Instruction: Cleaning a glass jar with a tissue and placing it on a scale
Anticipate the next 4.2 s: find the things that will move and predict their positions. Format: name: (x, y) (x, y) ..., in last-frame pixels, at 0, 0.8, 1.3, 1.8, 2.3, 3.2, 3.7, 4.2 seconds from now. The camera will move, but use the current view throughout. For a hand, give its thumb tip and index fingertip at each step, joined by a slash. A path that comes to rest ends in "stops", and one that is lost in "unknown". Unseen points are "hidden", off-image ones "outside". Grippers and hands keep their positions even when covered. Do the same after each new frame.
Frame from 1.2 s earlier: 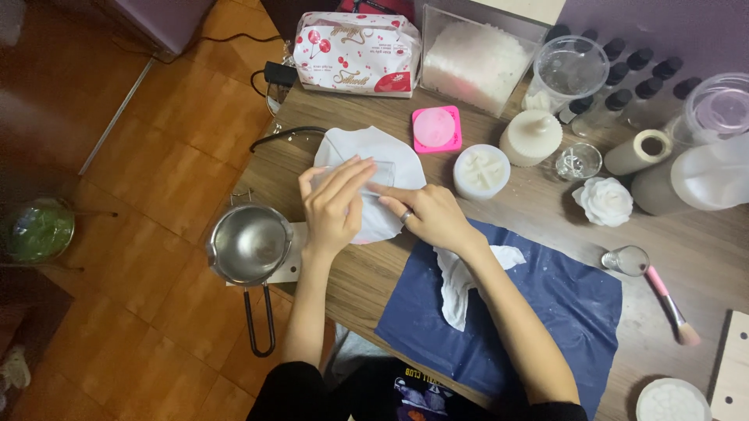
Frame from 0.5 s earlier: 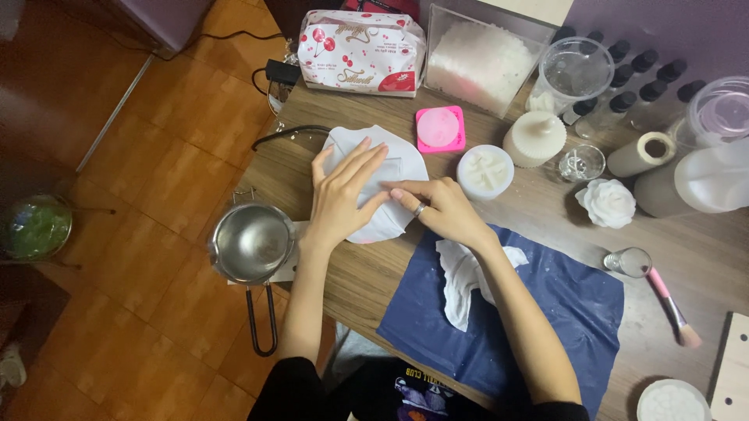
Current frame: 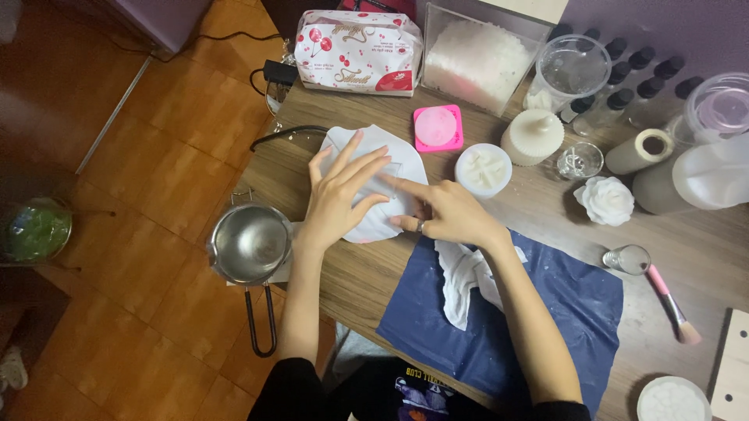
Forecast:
crumpled white tissue: (463, 274) (463, 274) (469, 262) (474, 259) stops
left hand: (390, 198)/(391, 160) (390, 199)/(390, 163) (369, 174)/(393, 155) (374, 178)/(393, 151) (377, 177)/(392, 156) (398, 195)/(393, 165) (388, 190)/(390, 163) (375, 176)/(377, 146)
right hand: (394, 224)/(383, 183) (509, 267)/(499, 233) (494, 247)/(498, 248) (496, 246)/(499, 242) (494, 248)/(499, 245) (495, 248)/(499, 246) stops

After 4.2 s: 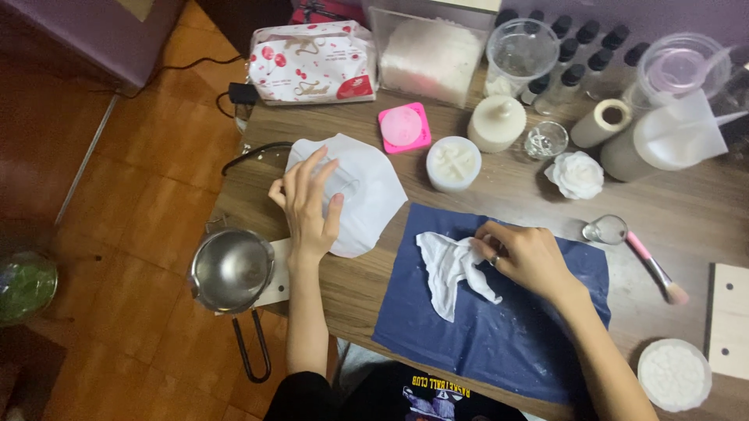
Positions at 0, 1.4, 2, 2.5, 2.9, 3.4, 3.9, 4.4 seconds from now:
crumpled white tissue: (453, 264) (556, 228) (552, 258) (569, 256) (570, 255) (546, 282) (598, 332) (561, 329)
left hand: (341, 193)/(339, 162) (349, 203)/(345, 186) (344, 209)/(347, 187) (342, 210)/(346, 185) (344, 204)/(348, 180) (346, 205)/(346, 182) (356, 203)/(345, 179) (355, 211)/(347, 178)
right hand: (478, 247)/(481, 241) (569, 249)/(589, 224) (565, 279)/(566, 239) (643, 277)/(623, 263) (584, 271)/(601, 242) (585, 288)/(576, 275) (632, 306)/(625, 294) (613, 332)/(612, 315)

